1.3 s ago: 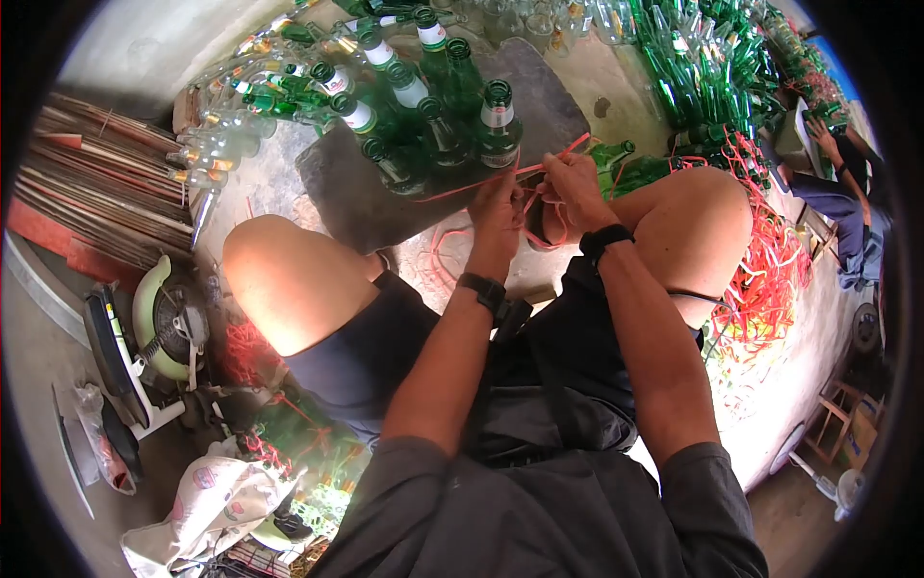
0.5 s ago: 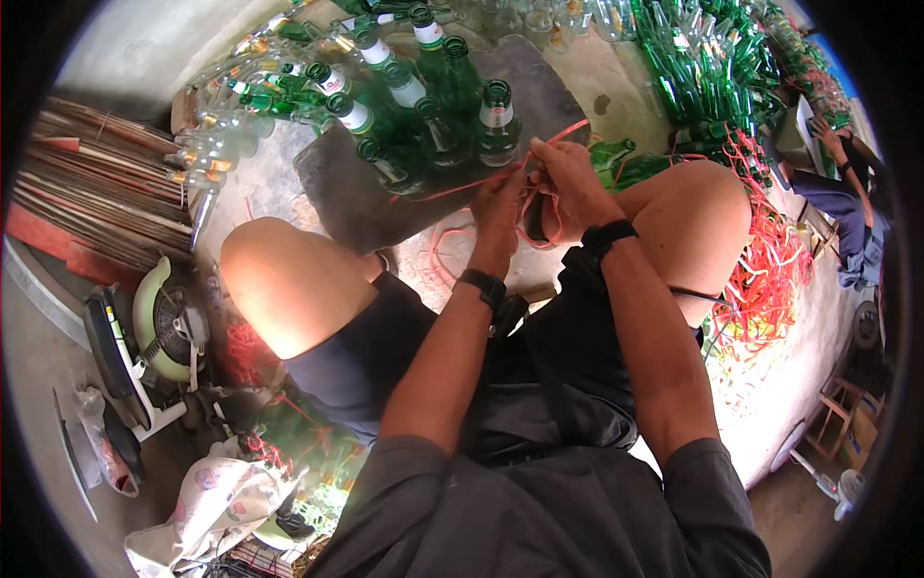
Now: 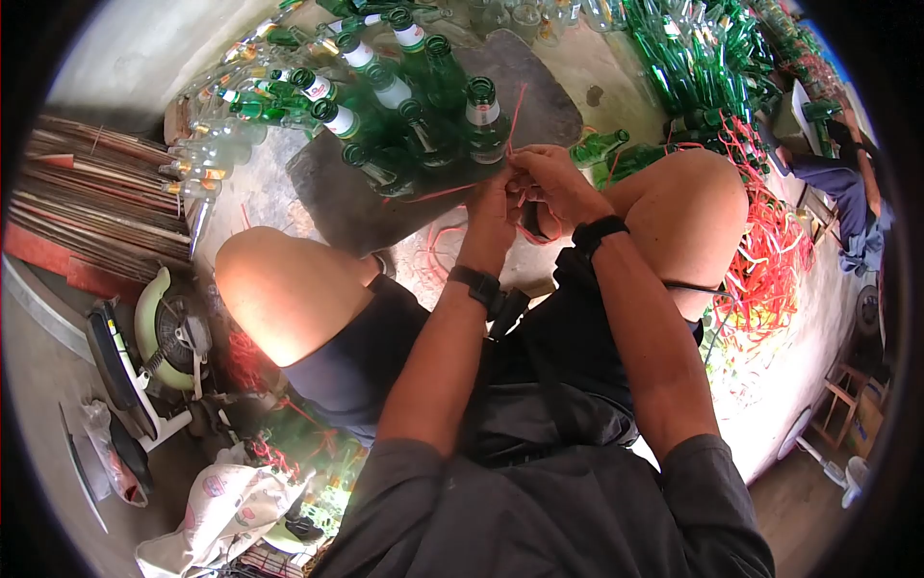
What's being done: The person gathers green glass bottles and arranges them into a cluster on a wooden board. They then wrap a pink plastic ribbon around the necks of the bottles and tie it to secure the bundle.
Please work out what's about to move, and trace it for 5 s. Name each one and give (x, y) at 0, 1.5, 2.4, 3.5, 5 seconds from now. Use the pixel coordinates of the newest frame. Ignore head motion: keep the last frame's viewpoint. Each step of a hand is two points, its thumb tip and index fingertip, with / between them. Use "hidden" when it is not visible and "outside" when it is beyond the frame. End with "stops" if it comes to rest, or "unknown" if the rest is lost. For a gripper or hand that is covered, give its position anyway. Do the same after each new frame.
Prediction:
right hand: (514, 154)/(511, 163) (529, 169)/(534, 174) (529, 129)/(537, 143) (517, 141)/(518, 156) (516, 129)/(520, 139)

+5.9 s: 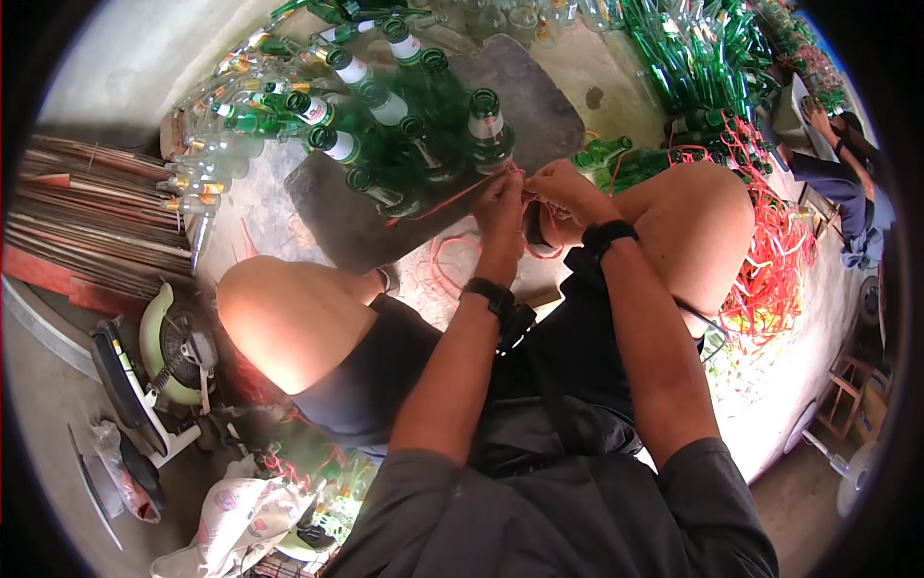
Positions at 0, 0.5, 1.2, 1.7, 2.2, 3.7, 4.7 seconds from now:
right hand: (526, 184)/(532, 198) (517, 168)/(513, 170) (511, 168)/(507, 174) (514, 168)/(514, 176) (514, 169)/(516, 179) (516, 169)/(521, 182) (518, 172)/(511, 177)

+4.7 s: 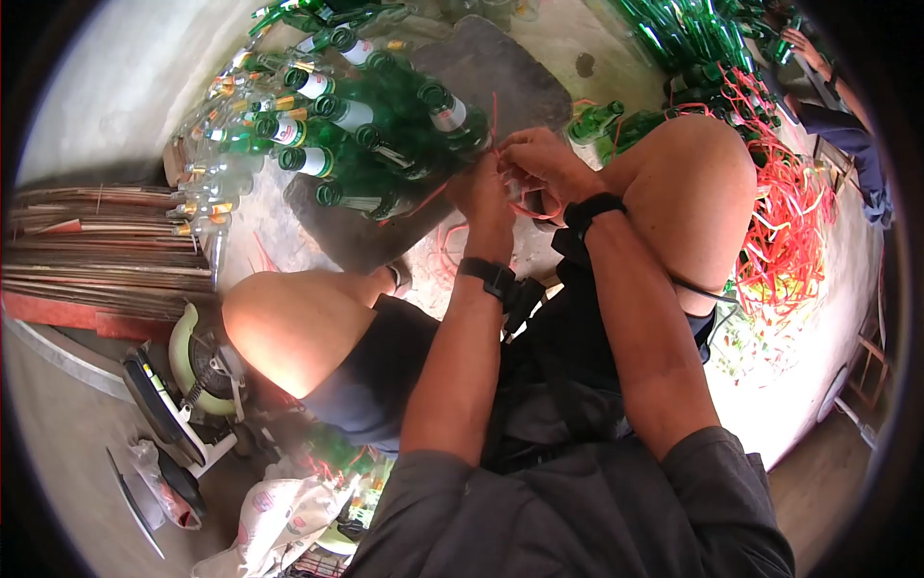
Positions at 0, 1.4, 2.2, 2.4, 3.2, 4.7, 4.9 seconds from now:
left hand: (492, 148)/(492, 150) (500, 153)/(499, 152) (500, 151)/(496, 152) (500, 150)/(496, 152) (498, 155)/(496, 154) (493, 160)/(499, 162) (508, 171)/(514, 178)
right hand: (504, 155)/(499, 161) (509, 153)/(503, 160) (506, 155)/(507, 159) (505, 157)/(509, 163) (501, 139)/(505, 146) (503, 132)/(504, 145) (534, 86)/(532, 94)

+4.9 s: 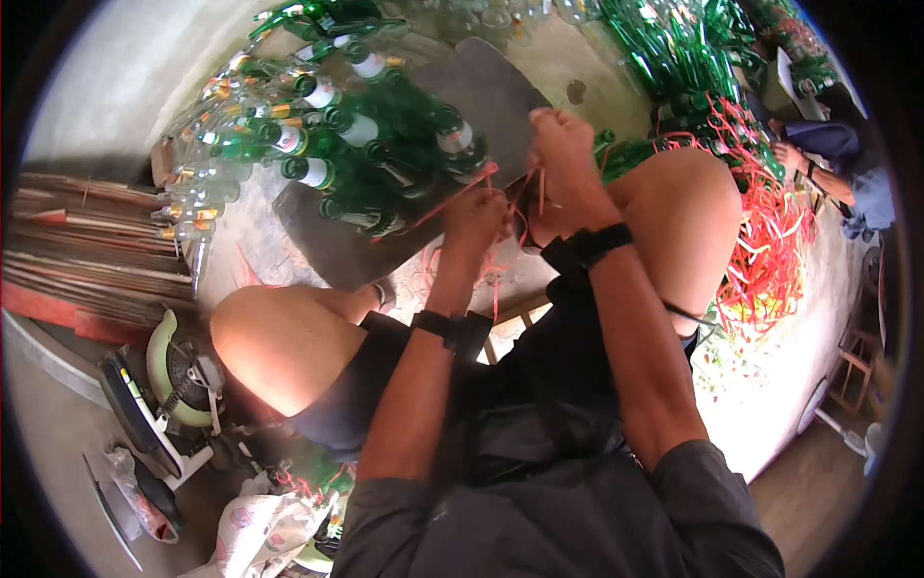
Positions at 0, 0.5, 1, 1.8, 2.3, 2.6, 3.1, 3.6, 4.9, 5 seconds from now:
pink plastic ribbon: (488, 173) (483, 197) stops
left hand: (504, 194)/(509, 201) (462, 216)/(451, 194) (408, 171)/(359, 136) (407, 156)/(383, 143) (412, 159)/(391, 148) (414, 160)/(399, 152) (413, 147)/(407, 155) (418, 162)/(406, 159) (430, 171)/(402, 158) (430, 171)/(401, 157)
right hand: (534, 112)/(531, 120) (427, 58)/(430, 53) (313, 71)/(296, 53) (322, 102)/(306, 77) (316, 92)/(319, 74) (323, 88)/(324, 71) unknown

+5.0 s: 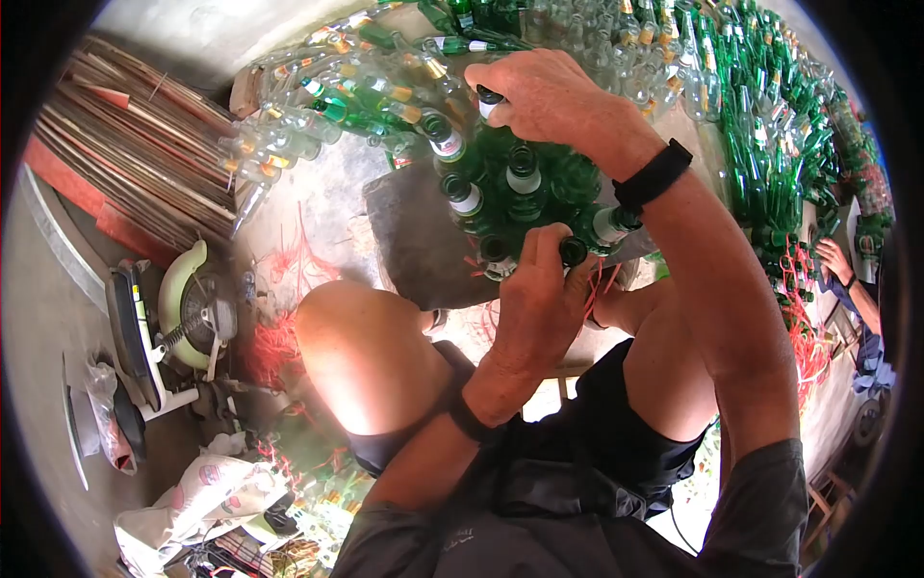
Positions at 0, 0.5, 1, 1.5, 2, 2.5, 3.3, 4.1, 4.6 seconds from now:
right hand: (501, 116)/(480, 87) (499, 109)/(473, 79) (507, 105)/(482, 73) (518, 173)/(531, 149) (524, 175)/(539, 157) (529, 194)/(558, 174) (658, 108)/(672, 114) (707, 267)/(714, 259) (684, 256)/(697, 249)

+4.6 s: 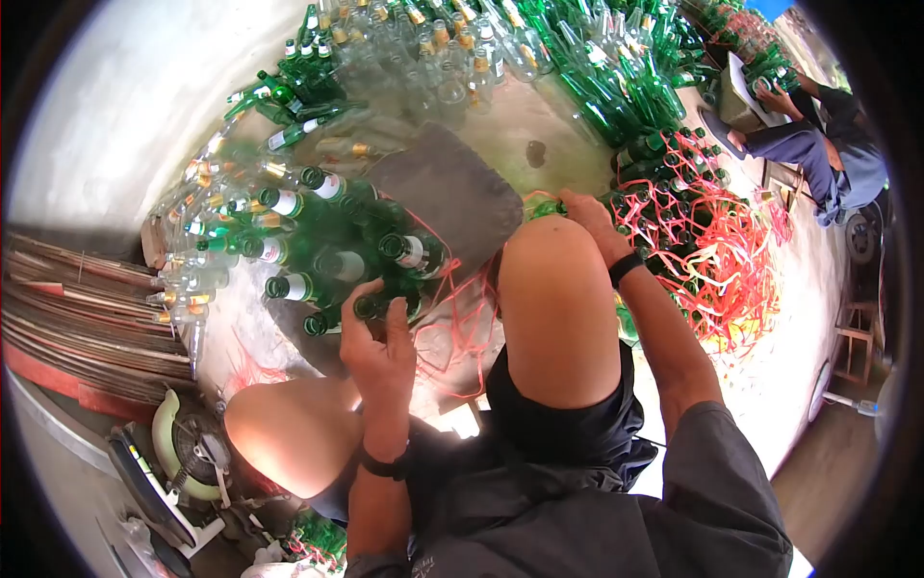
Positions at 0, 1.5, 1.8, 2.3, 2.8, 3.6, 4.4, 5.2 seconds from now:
unlabeled green glass bottle: (546, 208) (155, 277) (214, 252) (229, 262) (258, 258) hidden hidden (284, 276)
left hand: (398, 301)/(379, 285) (382, 312)/(335, 277) (385, 313)/(340, 283) (382, 315)/(344, 290) (388, 314)/(357, 297) (388, 312)/(364, 294) (384, 313)/(358, 297) (387, 316)/(354, 293)
right hand: (552, 217)/(564, 202) (115, 174)/(152, 176) (191, 191)/(212, 171) (218, 220)/(236, 189) (253, 228)/(264, 204) (304, 242)/(307, 233) (274, 248)/(304, 225) (287, 212)/(312, 192)

